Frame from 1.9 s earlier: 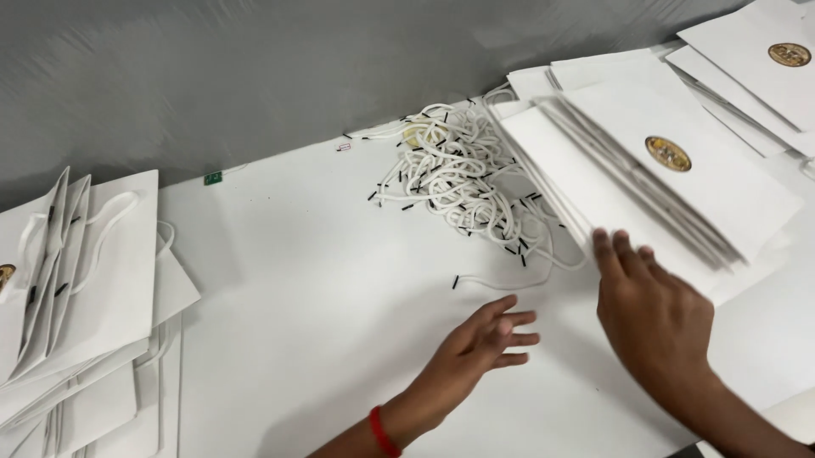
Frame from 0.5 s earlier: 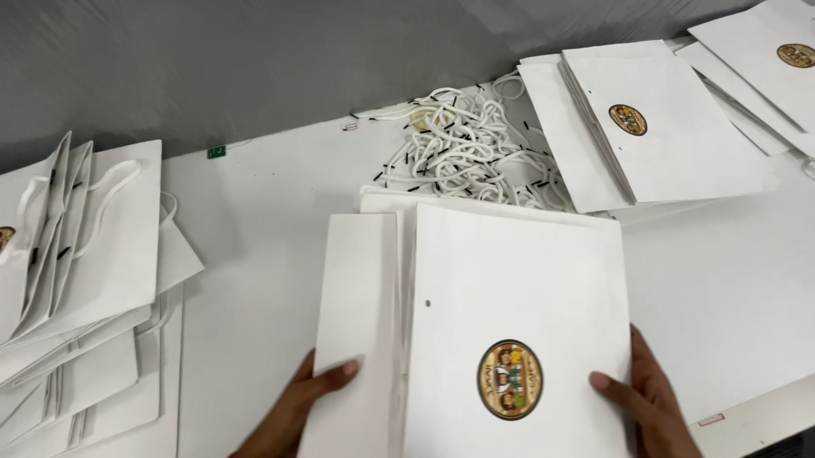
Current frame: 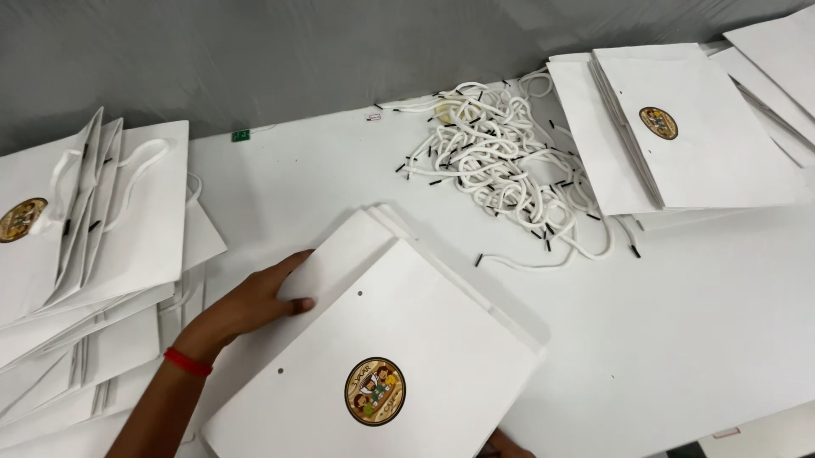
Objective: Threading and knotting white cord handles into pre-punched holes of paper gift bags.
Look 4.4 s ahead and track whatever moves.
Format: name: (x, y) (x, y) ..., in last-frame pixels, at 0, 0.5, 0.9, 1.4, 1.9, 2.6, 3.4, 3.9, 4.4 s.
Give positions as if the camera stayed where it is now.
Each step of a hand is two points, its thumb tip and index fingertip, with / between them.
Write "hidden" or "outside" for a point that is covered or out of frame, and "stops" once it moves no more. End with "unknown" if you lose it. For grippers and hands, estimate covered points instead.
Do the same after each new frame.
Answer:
stack of folded white paper bags: (369, 337) (427, 319) (426, 320) stops
white paper gift bag with logo: (376, 356) (440, 332) (438, 337) (432, 345) stops
white cord handle with black tips: (535, 266) (535, 266) (535, 266) (541, 249) (579, 272) (554, 253) (530, 243) (540, 254) (543, 257)
left hand: (316, 300)/(301, 252) (396, 257)/(409, 221) (408, 258)/(430, 231) (469, 338)/(456, 281) (456, 323)/(446, 265) (446, 302)/(446, 283) (450, 303)/(449, 283) (444, 303)/(448, 284) (441, 306)/(447, 289)

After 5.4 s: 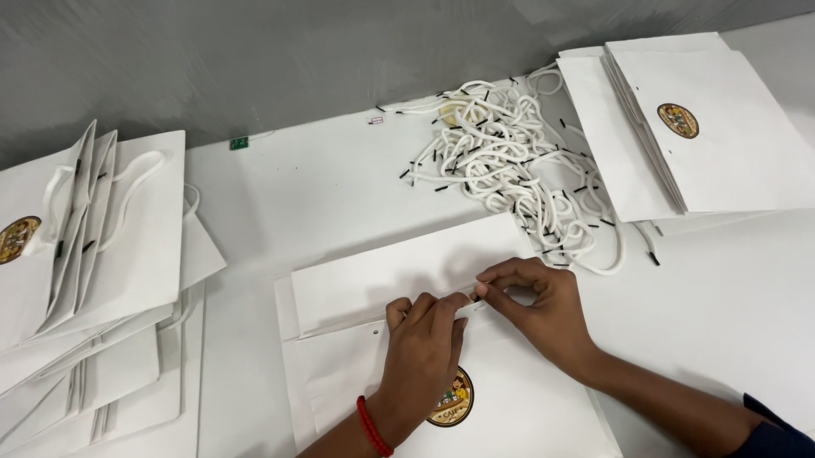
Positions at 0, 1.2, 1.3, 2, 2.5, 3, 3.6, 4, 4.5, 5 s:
white cord handle with black tips: (516, 290) (507, 386) (520, 398) (453, 343) (469, 326) (475, 328) (477, 324) (479, 322) (481, 382) (478, 370)
left hand: (462, 319)/(465, 298) (515, 423)/(523, 386) (507, 435)/(514, 407) (385, 361)/(369, 328) (379, 359)/(378, 328) (375, 356)/(381, 326) (376, 352)/(381, 330) (371, 356)/(379, 328) (391, 352)/(388, 334) (392, 350)/(377, 341)
right hand: (483, 291)/(482, 283) (543, 371)/(552, 355) (577, 332)/(588, 322) (456, 360)/(432, 343) (401, 354)/(383, 341) (390, 360)/(385, 353) (398, 369)/(390, 359) (401, 351)/(392, 342) (393, 329)/(395, 326) (392, 335)/(390, 331)

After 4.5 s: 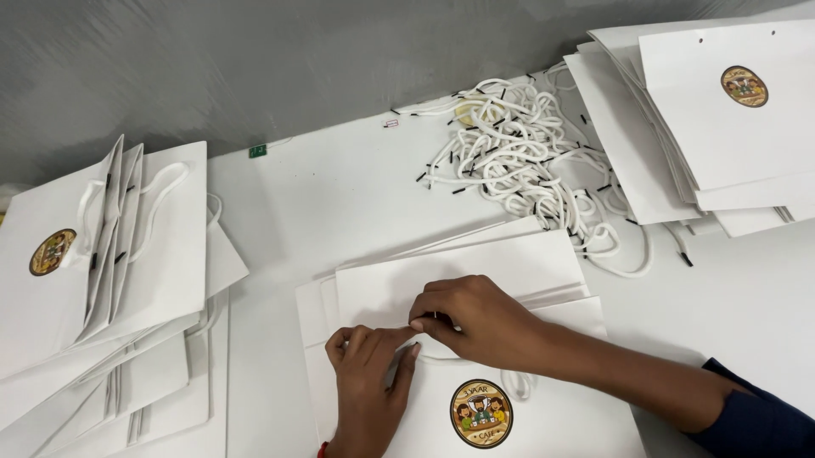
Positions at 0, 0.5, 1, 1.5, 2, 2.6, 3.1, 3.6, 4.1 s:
white paper gift bag with logo: (479, 366) (479, 366) (479, 366) (479, 366) (468, 382) (432, 281) (438, 302) (450, 299) (437, 285)
white cord handle with black tips: (507, 378) (503, 366) (503, 376) (513, 342) (464, 349) (457, 315) (410, 333) (423, 319) (384, 297)
left hand: (415, 349)/(412, 331) (416, 348)/(401, 339) (418, 351)/(403, 342) (400, 346)/(400, 334) (407, 348)/(409, 329) (495, 416)/(498, 398) (478, 406)/(476, 369) (456, 369)/(466, 342) (499, 323)/(462, 313)
right hand: (416, 327)/(418, 324) (415, 333)/(414, 329) (420, 338)/(416, 329) (434, 373)/(438, 359) (462, 357)/(465, 317) (504, 298)/(509, 235) (533, 386)/(488, 338) (562, 369)/(517, 303) (593, 283)/(567, 258)

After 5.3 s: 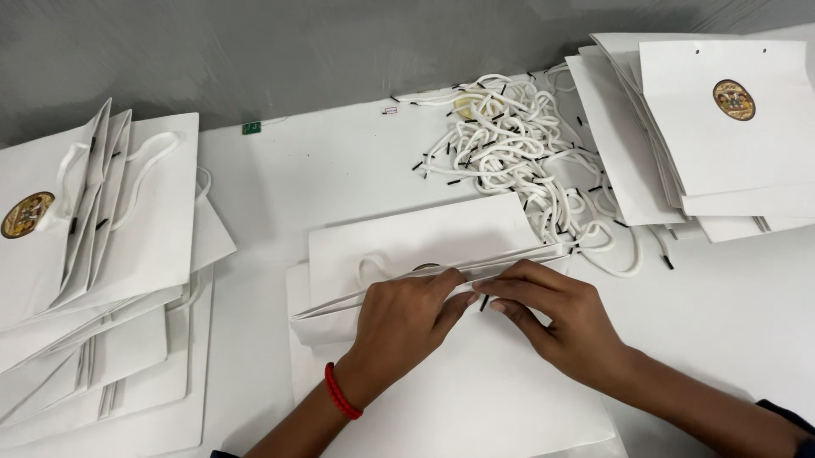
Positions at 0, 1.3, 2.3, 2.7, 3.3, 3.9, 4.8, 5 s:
white cord handle with black tips: (376, 263) (379, 269) (386, 277) (385, 279) (421, 290) (427, 291) (430, 276) (411, 284)
white cord handle with black tips: (494, 298) (487, 295) (504, 306) (495, 301) (537, 376) (556, 389) (457, 366) (488, 344)
left hand: (472, 300)/(456, 286) (473, 308)/(468, 298) (468, 317)/(472, 314) (476, 313)/(472, 306) (477, 365)/(491, 337) (489, 436)/(488, 429) (376, 361)/(381, 332) (381, 347)/(389, 330)
right hand: (499, 310)/(483, 293) (503, 305)/(500, 294) (515, 295)/(508, 279) (505, 322)/(508, 313) (555, 422)/(537, 412) (680, 328)/(676, 321) (431, 436)/(433, 421) (447, 417)/(434, 417)

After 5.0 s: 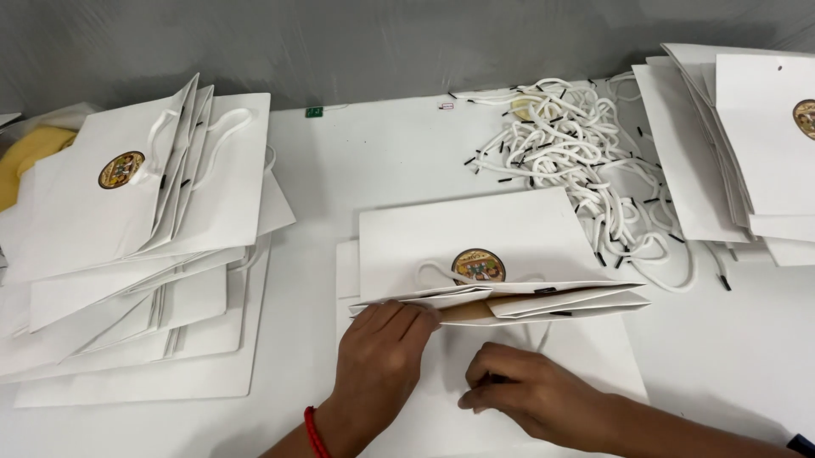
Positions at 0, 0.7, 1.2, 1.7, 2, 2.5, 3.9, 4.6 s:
white paper gift bag with logo: (484, 261) (497, 263) (502, 260) (505, 264) (509, 263) (513, 264) (511, 264) (472, 259)
white cord handle with black tips: (456, 275) (450, 265) (453, 265) (453, 267) (468, 272) (488, 278) (503, 276) (463, 288)
white cord handle with black tips: (532, 341) (532, 322) (500, 345) (506, 361) (483, 345) (508, 357) (492, 420) (478, 426)
left hand: (424, 331)/(434, 316) (436, 318)/(444, 310) (456, 331)/(457, 312) (458, 336)/(452, 333) (450, 331)/(449, 328) (443, 336)/(450, 326) (419, 350)/(402, 312) (367, 361)/(328, 319)
right hand: (482, 409)/(470, 406) (456, 345)/(449, 333) (475, 315)/(466, 304) (490, 333)/(476, 320) (479, 338)/(483, 325) (464, 411)/(443, 377) (629, 329)/(635, 298) (637, 306)/(638, 273)

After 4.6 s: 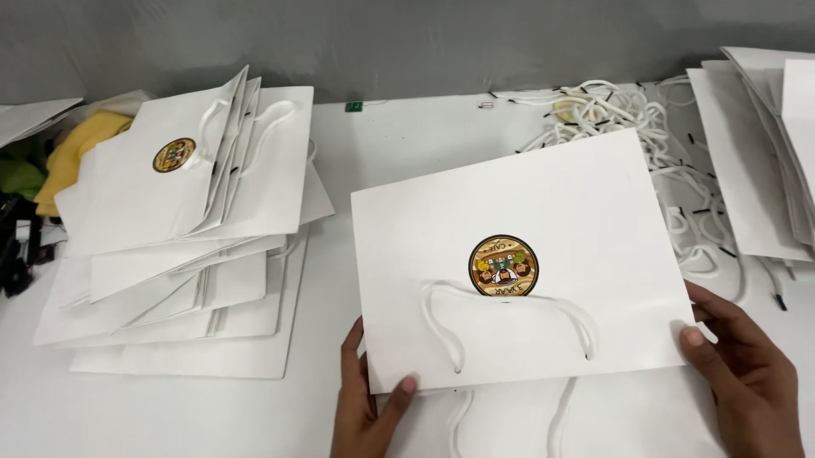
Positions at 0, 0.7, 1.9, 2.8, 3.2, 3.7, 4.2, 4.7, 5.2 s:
white paper gift bag with logo: (516, 270) (302, 141) stops
white cord handle with black tips: (503, 298) (106, 153) hidden hidden hidden hidden hidden hidden hidden
white cord handle with black tips: (509, 439) (183, 133) (183, 133) (183, 133) (183, 133) hidden hidden hidden hidden
white paper gift bag with logo: (535, 413) (531, 336) (530, 352) (518, 332) stops
white cord handle with black tips: hidden hidden hidden (653, 245) (704, 248) (723, 260) (633, 259) (630, 277) (639, 283)
left hand: (399, 362)/(361, 317) (337, 323)/(269, 264) outside outside/(589, 435) (564, 446)/(599, 383) (569, 329)/(576, 272) (555, 315)/(560, 278) (550, 317)/(560, 279) (557, 305)/(559, 288)
right hand: (685, 330)/(688, 295) (521, 434)/(498, 373) (568, 281)/(541, 261) (656, 271)/(648, 247) (716, 255)/(709, 225) (761, 291)/(754, 266) (598, 298)/(589, 285) (568, 324)/(559, 312) (577, 313)/(576, 303)

